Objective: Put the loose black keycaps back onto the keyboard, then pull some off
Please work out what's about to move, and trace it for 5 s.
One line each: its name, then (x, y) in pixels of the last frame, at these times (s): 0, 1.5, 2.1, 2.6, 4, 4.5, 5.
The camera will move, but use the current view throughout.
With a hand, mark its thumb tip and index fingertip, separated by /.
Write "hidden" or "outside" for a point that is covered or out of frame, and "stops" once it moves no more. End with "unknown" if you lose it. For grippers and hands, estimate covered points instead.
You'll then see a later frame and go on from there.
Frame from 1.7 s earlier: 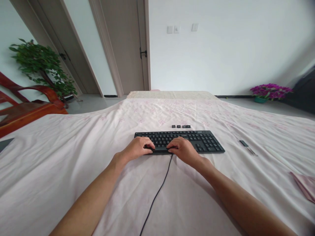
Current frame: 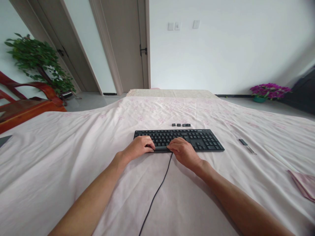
left hand: (154, 150)/(154, 151) (152, 150)/(154, 149) (152, 152)/(154, 150) (148, 149)/(151, 148) (132, 132)/(134, 131) stops
right hand: (172, 147)/(167, 150) (172, 150)/(167, 152) (172, 152)/(168, 155) (184, 134)/(179, 133) (177, 124)/(174, 124) (175, 125)/(172, 124) (170, 123)/(168, 120)

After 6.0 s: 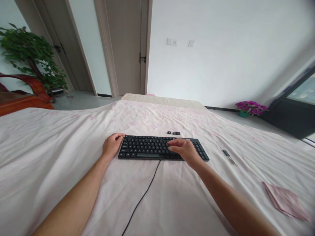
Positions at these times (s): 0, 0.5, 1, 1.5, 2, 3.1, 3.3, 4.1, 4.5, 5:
small black keycap: (168, 145) (163, 155) stops
small black keycap: (169, 132) (169, 132) (169, 132) (169, 132) (169, 132) (169, 132) (169, 132) (164, 131) (164, 135) (171, 152)
right hand: (169, 148)/(168, 145) (165, 156)/(163, 157) (164, 156)/(162, 158) (169, 158)/(161, 159) (171, 159)/(161, 159) (171, 132)/(169, 132) (170, 131)/(169, 132) (165, 133)/(163, 129) (165, 138)/(163, 134) (172, 154)/(170, 151)

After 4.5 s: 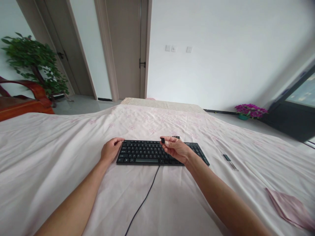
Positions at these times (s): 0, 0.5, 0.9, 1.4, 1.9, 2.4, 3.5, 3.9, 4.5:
small black keycap: (163, 140) (171, 157) (168, 161) stops
right hand: (164, 142)/(162, 138) (172, 159)/(169, 156) (170, 161)/(168, 162) (170, 162)/(167, 165) (172, 163)/(165, 165) (171, 162)/(165, 164) (173, 163)/(165, 165) (174, 163)/(166, 167) (184, 138)/(179, 138)

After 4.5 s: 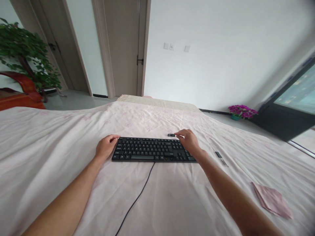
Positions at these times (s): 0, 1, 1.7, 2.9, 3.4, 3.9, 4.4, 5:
small black keycap: (169, 135) (169, 134) (163, 128) (152, 148) (155, 148) (170, 153) (167, 156) (167, 157)
right hand: (179, 136)/(174, 135) (171, 135)/(169, 134) (164, 130)/(162, 126) (152, 151)/(150, 145) (157, 150)/(154, 144) (171, 155)/(167, 152) (169, 158)/(165, 156) (168, 157)/(164, 157)

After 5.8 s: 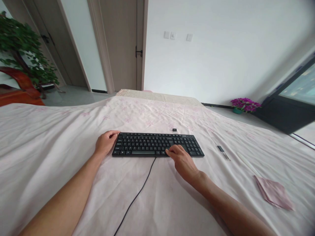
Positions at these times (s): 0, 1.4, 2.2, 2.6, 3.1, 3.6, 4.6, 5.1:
small black keycap: (168, 152) (168, 152) (167, 152) (168, 152) (168, 152) (168, 153) (156, 149) (155, 149)
left hand: (117, 135)/(119, 133) (117, 135)/(119, 133) (117, 135)/(119, 133) (117, 135)/(119, 133) (117, 135)/(119, 133) (116, 135)/(118, 132) (154, 145)/(154, 149) (152, 144)/(153, 150)
right hand: (174, 155)/(164, 153) (172, 155)/(166, 155) (172, 153)/(165, 154) (175, 153)/(170, 155) (173, 154)/(166, 152) (171, 156)/(166, 154) (159, 150)/(157, 143) (158, 149)/(156, 150)

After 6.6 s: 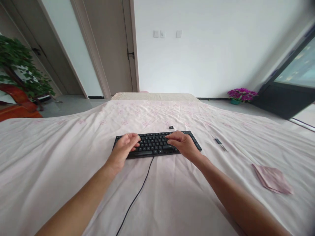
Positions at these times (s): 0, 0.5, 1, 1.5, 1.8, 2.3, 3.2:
small black keycap: (167, 140) (166, 150) (165, 150) (165, 150) (165, 151) (167, 149) (149, 150)
left hand: (137, 136)/(138, 137) (120, 138)/(119, 134) (120, 138)/(119, 134) (120, 138)/(119, 134) (120, 138)/(119, 134) (117, 139)/(117, 135) (148, 150)/(147, 148)
right hand: (168, 142)/(165, 140) (168, 150)/(164, 149) (167, 150)/(165, 152) (173, 154)/(164, 151) (171, 156)/(164, 155) (174, 149)/(165, 147) (155, 153)/(151, 152)

